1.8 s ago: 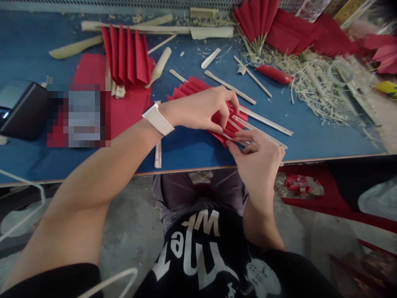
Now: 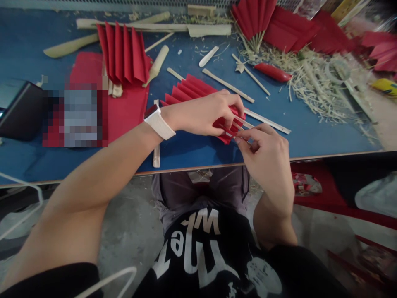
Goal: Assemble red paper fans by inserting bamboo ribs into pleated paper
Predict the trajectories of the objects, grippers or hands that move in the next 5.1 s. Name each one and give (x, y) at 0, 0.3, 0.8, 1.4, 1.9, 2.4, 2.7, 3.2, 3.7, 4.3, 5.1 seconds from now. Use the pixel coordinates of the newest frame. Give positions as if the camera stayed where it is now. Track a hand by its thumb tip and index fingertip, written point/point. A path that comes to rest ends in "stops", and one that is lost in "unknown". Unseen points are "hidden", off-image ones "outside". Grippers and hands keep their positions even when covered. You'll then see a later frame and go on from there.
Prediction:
left hand: (227, 134)/(222, 140) (230, 133)/(226, 137) (239, 127)/(226, 140) (241, 124)/(227, 137) (238, 126)/(228, 137) (239, 124)/(228, 136) (239, 124)/(228, 137) (239, 126)/(228, 139) (238, 125)/(229, 137) (236, 128)/(224, 136) (225, 128)/(221, 133)
right hand: (238, 139)/(230, 138) (235, 137)/(229, 138) (236, 134)/(231, 137) (234, 131)/(234, 137) (234, 130)/(232, 137) (231, 129)/(233, 135) (231, 131)/(233, 136) (230, 131)/(227, 132) (230, 130)/(231, 134) (231, 130)/(231, 137) (234, 133)/(234, 137)

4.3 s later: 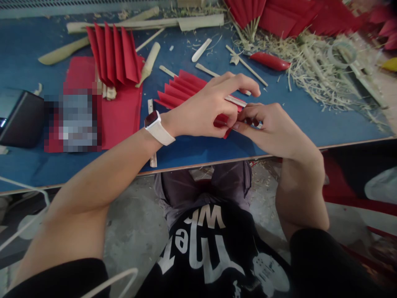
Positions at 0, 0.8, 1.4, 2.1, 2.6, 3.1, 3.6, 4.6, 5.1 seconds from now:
flat bamboo rib: (215, 75) (215, 75) (215, 75) (215, 75) (215, 75) (220, 80) (212, 69) (210, 45) (222, 51)
small white tape backing strip: hidden (224, 126) (210, 108) (243, 95) (248, 70) hidden hidden hidden hidden
left hand: (232, 123)/(221, 132) (221, 124)/(217, 129) (206, 104)/(201, 104) (224, 101)/(227, 93) (201, 65)/(203, 55) (169, 6)/(164, 27) (184, 36)/(184, 37) (198, 43)/(191, 45) (204, 57)/(203, 45)
right hand: (227, 126)/(228, 133) (231, 128)/(231, 133) (229, 127)/(226, 131) (236, 97)/(236, 102) (235, 75)/(247, 67) (228, 89)/(228, 86) (222, 79)/(228, 76) (224, 62)/(236, 48) (247, 31)/(246, 40)

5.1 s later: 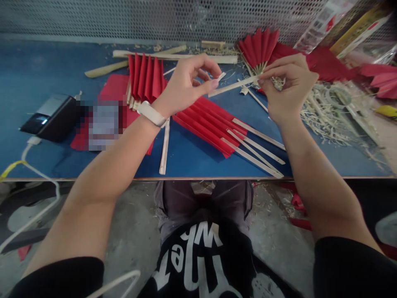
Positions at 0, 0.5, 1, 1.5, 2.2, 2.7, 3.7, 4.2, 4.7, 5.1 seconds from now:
pleated red paper with bamboo ribs: (210, 123) (210, 123) (210, 123) (210, 123) (210, 123) (210, 123) (219, 118) stops
flat bamboo rib: (236, 85) (248, 78) (247, 81) (241, 77) (242, 98) stops
thin bamboo rib: (189, 96) (189, 96) (189, 96) (189, 96) (187, 93) (221, 16) (322, 89) (246, 157) (241, 156) (241, 155)
left hand: (220, 89)/(221, 80) (219, 78)/(216, 84) (221, 77)/(214, 85) (202, 81)/(208, 74) (186, 91)/(184, 94) (195, 67)/(186, 61) (225, 130)/(227, 127) (217, 127)/(219, 127) (218, 126)/(220, 131) (218, 127)/(219, 131)
right hand: (257, 73)/(255, 78) (244, 87)/(275, 43) (247, 92)/(264, 53) (247, 80)/(257, 73) (236, 97)/(243, 92) (240, 96)/(244, 91) (281, 128)/(286, 111) (257, 171)/(250, 167) (250, 164)/(244, 164) (251, 164)/(246, 163)

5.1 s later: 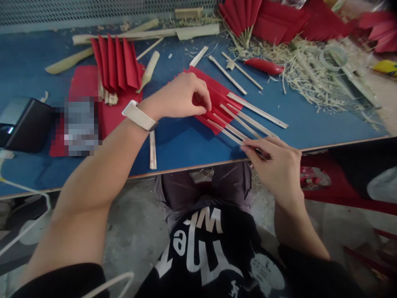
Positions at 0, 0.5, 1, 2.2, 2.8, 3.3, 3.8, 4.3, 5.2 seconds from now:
pleated red paper with bamboo ribs: (207, 100) (207, 101) (205, 101) (202, 100) (202, 99) (200, 100) (203, 101) (209, 103) (194, 86)
thin bamboo rib: (233, 137) (232, 137) (233, 138) (239, 147) (239, 147) (239, 145) (235, 149) (237, 147) (220, 137)
left hand: (205, 111)/(208, 115) (205, 111)/(208, 115) (213, 119)/(215, 123) (215, 128)/(210, 131) (218, 128)/(211, 130) (214, 126)/(209, 128) (212, 122)/(211, 116) (202, 122)/(215, 96) (116, 59)/(85, 49)
right hand: (244, 146)/(239, 145) (244, 144)/(239, 145) (244, 144)/(241, 145) (261, 160)/(259, 160) (257, 159)/(259, 160) (258, 158)/(261, 158) (272, 131)/(270, 134) (222, 105)/(229, 100) (222, 101)/(218, 80)

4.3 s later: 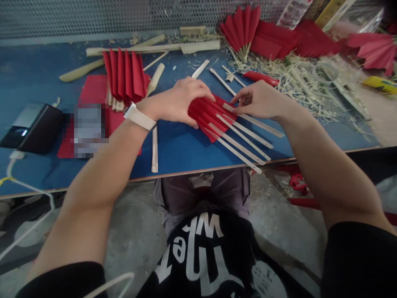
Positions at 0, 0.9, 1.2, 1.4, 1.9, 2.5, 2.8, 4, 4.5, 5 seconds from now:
pleated red paper with bamboo ribs: (210, 111) (196, 95) (196, 96) (196, 96) (196, 96) (196, 96) (196, 96) (196, 96) (196, 96) hidden
pleated red paper sheet: (125, 74) (124, 74) (124, 76) (125, 76) (150, 68) (210, 49) (208, 61) (200, 87) (201, 88) (202, 93)
thin bamboo rib: (236, 153) (217, 143) stops
left hand: (202, 129)/(215, 105) (125, 70)/(98, 61) (135, 70)/(109, 66) (124, 68)/(111, 70) unknown
right hand: (222, 113)/(228, 108) (222, 109)/(218, 90) (217, 107)/(220, 93) (217, 100)/(220, 90) (217, 95)/(220, 87) (212, 83)/(215, 77) (225, 74)/(223, 73) (215, 90)/(217, 78) (212, 91)/(217, 80) (214, 93)/(216, 82)

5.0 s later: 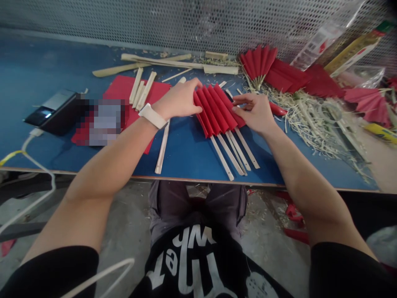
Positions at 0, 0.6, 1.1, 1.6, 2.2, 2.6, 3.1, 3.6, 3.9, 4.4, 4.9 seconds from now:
left hand: (199, 112)/(203, 95) (218, 117)/(218, 118) (216, 119)/(215, 120) (215, 116)/(209, 119) (215, 115)/(217, 117) (219, 116)/(219, 121) (218, 120)/(222, 122) (216, 117)/(222, 121) (217, 118)/(222, 122) (216, 118)/(220, 123) (203, 92)/(205, 89)
right hand: (227, 111)/(230, 101) (223, 119)/(227, 113) (223, 122)/(229, 113) (224, 122)/(227, 118) (227, 123)/(230, 115) (229, 123)/(231, 112) (233, 124)/(233, 114) (228, 135)/(227, 119) (229, 136)/(227, 116) (224, 125)/(229, 119) (224, 128)/(227, 120)

